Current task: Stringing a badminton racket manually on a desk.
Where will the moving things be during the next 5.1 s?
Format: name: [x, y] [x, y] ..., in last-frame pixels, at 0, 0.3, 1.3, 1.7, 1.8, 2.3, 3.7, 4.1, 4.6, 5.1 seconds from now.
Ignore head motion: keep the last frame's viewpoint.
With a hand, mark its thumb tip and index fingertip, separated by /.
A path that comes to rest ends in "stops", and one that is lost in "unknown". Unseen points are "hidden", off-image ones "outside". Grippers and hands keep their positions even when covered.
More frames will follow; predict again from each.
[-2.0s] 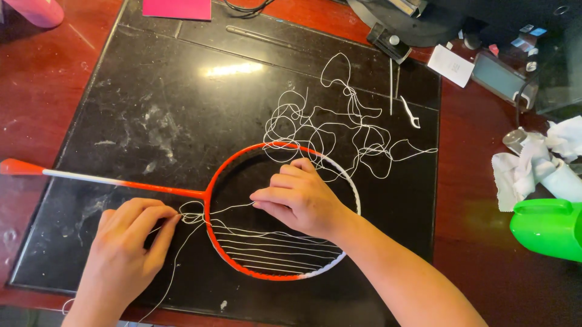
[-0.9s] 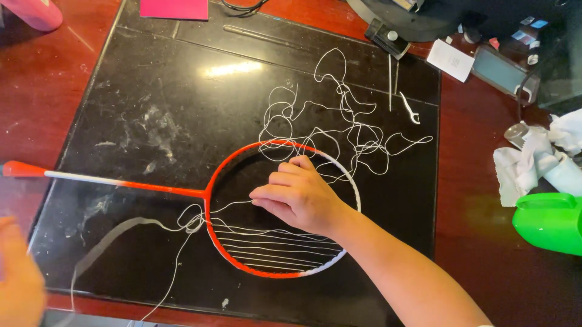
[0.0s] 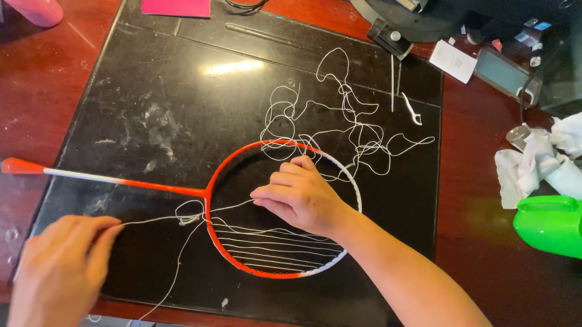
white racket string: [249, 201] [250, 199] [253, 198] [259, 200] [266, 197] [288, 191] stops
orange and white badminton racket: [207, 193] [207, 193] [207, 193] [215, 197] [225, 193] [262, 181] stops
left hand: [116, 231]/[112, 221] [99, 230]/[95, 225] [52, 222]/[53, 217] [184, 225]/[180, 205] [197, 222]/[195, 203] [249, 201]/[250, 195] [135, 160]/[125, 161] [125, 123]/[119, 100] [229, 224]/[213, 219] [253, 213]/[235, 202]
right hand: [257, 204]/[257, 199] [257, 204]/[258, 198] [262, 202]/[263, 197] [267, 203]/[267, 198] [276, 200]/[276, 194] [304, 202]/[297, 195] [296, 192]/[299, 183] stops

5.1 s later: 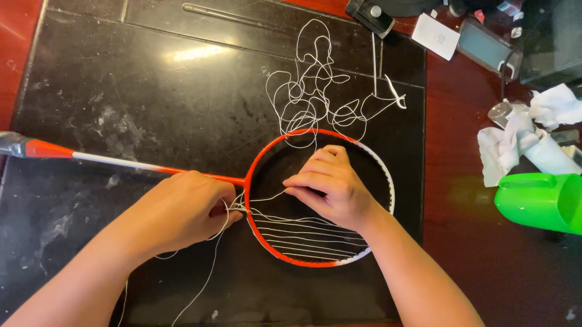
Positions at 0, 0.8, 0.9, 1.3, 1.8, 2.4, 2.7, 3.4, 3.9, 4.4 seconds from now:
left hand: [241, 220]/[219, 210] [140, 200]/[137, 200] [104, 175]/[99, 175] [58, 129]/[37, 95] [219, 203]/[226, 188] [218, 188]/[218, 180] [127, 134]/[120, 126] [224, 221]/[223, 199] [217, 213]/[205, 207] [83, 167]/[65, 172]
right hand: [289, 193]/[290, 186] [289, 195]/[292, 187] [289, 194]/[291, 186] [290, 189]/[291, 181] [293, 192]/[297, 185] [295, 195]/[298, 188] [293, 195]/[298, 188] [293, 199]/[298, 191] [307, 187]/[315, 187] [298, 192]/[305, 188]

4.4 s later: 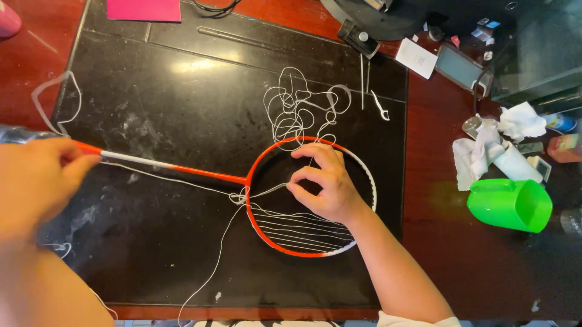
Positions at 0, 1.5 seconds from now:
left hand: [100, 162]/[85, 167] [1, 99]/[27, 100]

